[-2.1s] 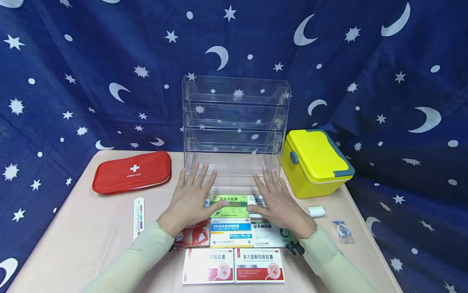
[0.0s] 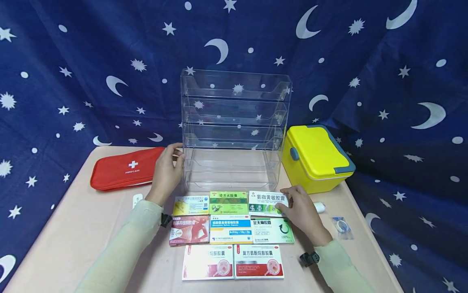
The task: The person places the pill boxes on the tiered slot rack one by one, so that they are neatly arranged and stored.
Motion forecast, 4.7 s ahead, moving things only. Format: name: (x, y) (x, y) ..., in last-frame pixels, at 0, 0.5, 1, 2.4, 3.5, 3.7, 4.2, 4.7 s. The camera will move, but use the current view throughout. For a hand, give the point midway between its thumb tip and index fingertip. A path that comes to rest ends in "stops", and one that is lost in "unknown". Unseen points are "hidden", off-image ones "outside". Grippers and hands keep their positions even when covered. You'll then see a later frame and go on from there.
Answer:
white medicine box with grey title and green picture strip: (268, 203) (269, 204) (273, 182) (209, 75) (209, 79) stops
right hand: (284, 200) (286, 202) (294, 177) (228, 63) (240, 77) (260, 117) (292, 209) (292, 221)

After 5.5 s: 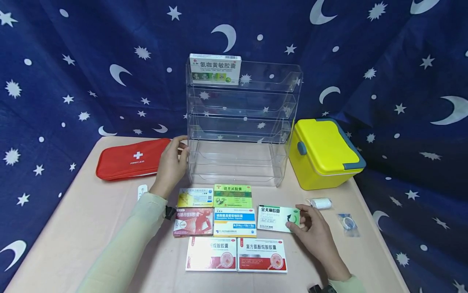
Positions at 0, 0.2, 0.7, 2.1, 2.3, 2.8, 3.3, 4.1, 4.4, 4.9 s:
white and green medicine box with dark ring logo: (279, 219) (280, 220) (290, 203) (271, 61) (269, 68) (270, 71) stops
right hand: (298, 217) (301, 220) (316, 203) (298, 47) (296, 52) (298, 57) (301, 62) (276, 202) (287, 226) (279, 244)

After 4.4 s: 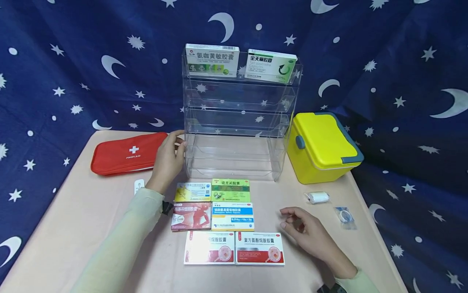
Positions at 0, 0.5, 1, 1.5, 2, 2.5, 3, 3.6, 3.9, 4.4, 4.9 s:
red and white medicine box: (260, 248) (260, 248) (260, 248) (260, 248) (261, 248) (249, 176) (225, 78) (211, 87) (211, 89) stops
right hand: (285, 221) (277, 239) (276, 243) (279, 242) (285, 245) (275, 170) (251, 70) (232, 74) (233, 78) (234, 82) (249, 123)

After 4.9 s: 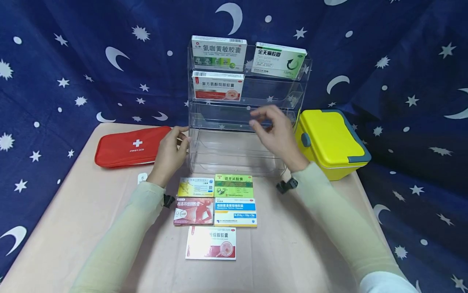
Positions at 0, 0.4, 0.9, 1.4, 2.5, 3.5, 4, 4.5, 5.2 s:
blue, white and yellow medicine box: (235, 212) (235, 212) (236, 213) (239, 215) (242, 211) (266, 124) (276, 74) (273, 86) (273, 89)
right hand: (255, 119) (255, 203) (258, 214) (261, 210) (264, 210) (295, 121) (305, 64) (299, 73) (299, 87)

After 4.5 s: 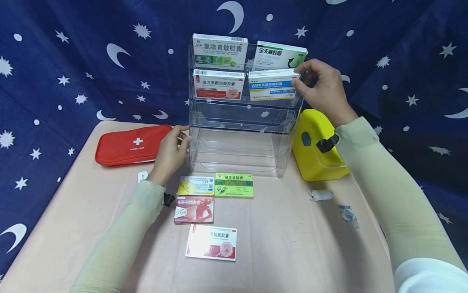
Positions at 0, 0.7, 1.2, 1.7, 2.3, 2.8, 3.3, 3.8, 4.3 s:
lime green medicine box: (234, 185) (234, 185) (234, 185) (235, 188) (237, 194) (237, 194) (239, 194) (239, 182) (231, 106)
right hand: (300, 72) (300, 86) (249, 186) (249, 197) (256, 188) (257, 188) (259, 193) (262, 179) (255, 103)

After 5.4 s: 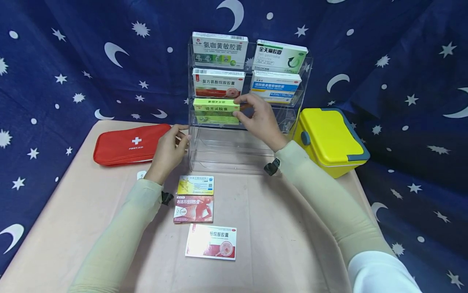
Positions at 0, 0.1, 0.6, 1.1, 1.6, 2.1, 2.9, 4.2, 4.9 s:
red and white medicine box: (211, 242) (211, 242) (211, 242) (211, 242) (212, 242) (215, 241) (217, 239) (271, 102) (268, 112)
right hand: (237, 107) (238, 108) (243, 112) (248, 195) (235, 238) (235, 232) (239, 233) (296, 94) (291, 106)

